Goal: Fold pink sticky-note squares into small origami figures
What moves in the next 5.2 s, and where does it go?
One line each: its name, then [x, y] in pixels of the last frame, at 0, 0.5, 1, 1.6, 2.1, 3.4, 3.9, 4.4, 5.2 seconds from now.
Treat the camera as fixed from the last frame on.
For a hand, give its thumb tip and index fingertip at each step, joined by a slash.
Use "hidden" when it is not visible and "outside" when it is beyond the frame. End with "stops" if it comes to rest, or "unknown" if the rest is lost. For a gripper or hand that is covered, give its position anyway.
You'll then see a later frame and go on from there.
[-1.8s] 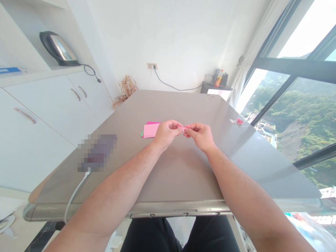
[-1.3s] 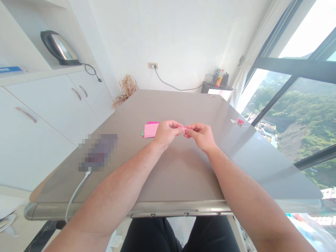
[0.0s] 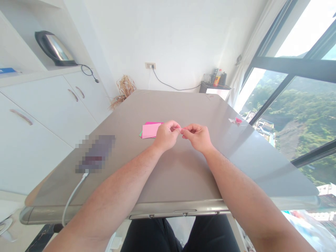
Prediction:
left hand: [180, 129]/[179, 132] [183, 129]/[181, 129] [182, 128]/[180, 130] [184, 129]/[181, 130] [183, 131]/[179, 132] [183, 127]/[183, 126] [188, 133]/[188, 128] [187, 134]/[187, 126] [185, 131]/[183, 124]

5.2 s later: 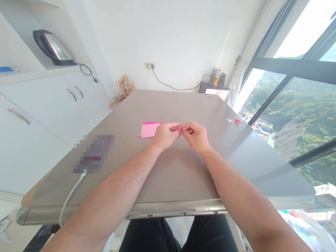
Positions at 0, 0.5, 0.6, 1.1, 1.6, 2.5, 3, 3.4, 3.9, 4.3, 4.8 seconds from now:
left hand: [184, 131]/[182, 124] [185, 130]/[182, 125] [184, 131]/[183, 127] [183, 130]/[183, 127] [182, 129]/[180, 125] [181, 128]/[179, 125] [180, 128]/[180, 123] [181, 128]/[180, 123] [179, 123]/[179, 127] [180, 125]/[180, 129] [184, 127]/[185, 130]

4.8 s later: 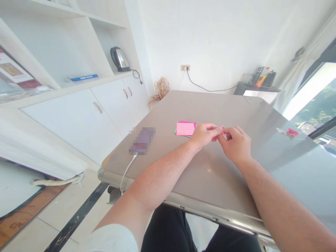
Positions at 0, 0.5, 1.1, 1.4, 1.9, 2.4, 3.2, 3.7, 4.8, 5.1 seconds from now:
left hand: [225, 129]/[224, 132] [224, 130]/[223, 131] [225, 129]/[224, 129] [226, 128]/[225, 126] [225, 128]/[224, 124] [224, 126]/[224, 125] [223, 126]/[224, 125] [222, 125]/[222, 124] [219, 125]/[222, 124] [219, 126]/[221, 122]
right hand: [220, 131]/[222, 136] [220, 132]/[221, 137] [221, 132]/[223, 137] [223, 129]/[223, 134] [225, 128]/[221, 130] [223, 130]/[220, 136] [222, 129]/[220, 134] [221, 130]/[218, 130] [217, 130]/[221, 127] [218, 130]/[219, 125]

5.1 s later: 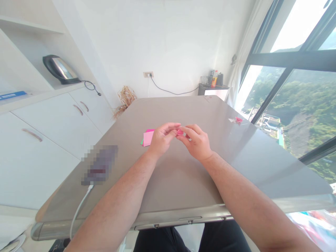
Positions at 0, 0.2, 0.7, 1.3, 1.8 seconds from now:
right hand: [178, 135]/[178, 130] [178, 135]/[179, 132] [177, 136]/[180, 134] stops

